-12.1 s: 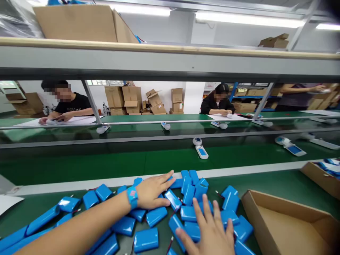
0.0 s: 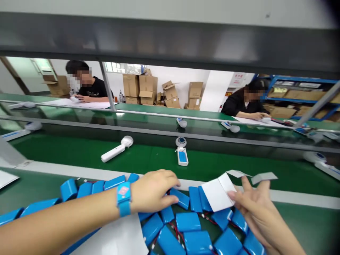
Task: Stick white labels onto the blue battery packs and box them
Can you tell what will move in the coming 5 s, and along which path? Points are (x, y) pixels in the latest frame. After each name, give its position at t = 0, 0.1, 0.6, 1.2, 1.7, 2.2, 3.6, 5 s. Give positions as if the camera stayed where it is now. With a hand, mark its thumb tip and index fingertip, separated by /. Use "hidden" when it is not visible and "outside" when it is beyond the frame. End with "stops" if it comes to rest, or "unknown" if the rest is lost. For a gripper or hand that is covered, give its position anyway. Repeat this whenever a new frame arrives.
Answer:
white label with dark back: (214, 196) (215, 190) (207, 193) (208, 174) (211, 179) (214, 173) (250, 222) outside
white label: (237, 174) (238, 168) (215, 156) (214, 162) (248, 159) (245, 180) (274, 207) (326, 242)
white label: (264, 178) (261, 168) (229, 147) (225, 152) (272, 154) (268, 176) outside outside
white label: (227, 186) (227, 182) (216, 182) (221, 196) (234, 183) (231, 210) hidden (230, 211)
left hand: (178, 202)/(182, 189) (196, 198)/(198, 188) (214, 207)/(210, 184) (205, 189)/(207, 166) (211, 202)/(210, 172) (215, 196)/(212, 166) outside/(249, 209) outside/(297, 247)
right hand: (229, 188)/(272, 176) (225, 187)/(266, 169) (216, 178)/(241, 150) (212, 183)/(231, 158) (235, 179)/(283, 160) (237, 200)/(274, 184) (281, 223)/outside outside

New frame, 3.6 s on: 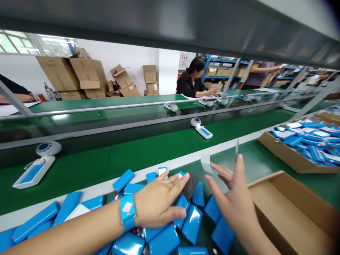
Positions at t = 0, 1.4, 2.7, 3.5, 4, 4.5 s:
white label with dark back: (189, 187) (221, 205) hidden (196, 229) (191, 217) (187, 225)
white label: (206, 164) (231, 173) (200, 192) stops
white label: (237, 149) (245, 180) (201, 223) (200, 254) hidden hidden
left hand: (187, 219)/(188, 175) outside/(216, 188) unknown
right hand: (207, 176)/(237, 156) (226, 202)/(236, 180) (205, 211)/(208, 178) (208, 215)/(200, 204) (199, 208)/(197, 214) (190, 207)/(191, 217)

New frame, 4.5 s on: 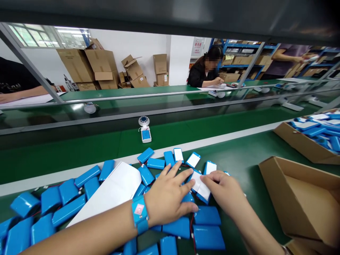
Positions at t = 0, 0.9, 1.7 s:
left hand: (198, 210)/(198, 182) (163, 166)/(160, 168) (183, 176)/(187, 176)
right hand: (203, 176)/(203, 185) (167, 151)/(167, 154) (209, 193)/(203, 187)

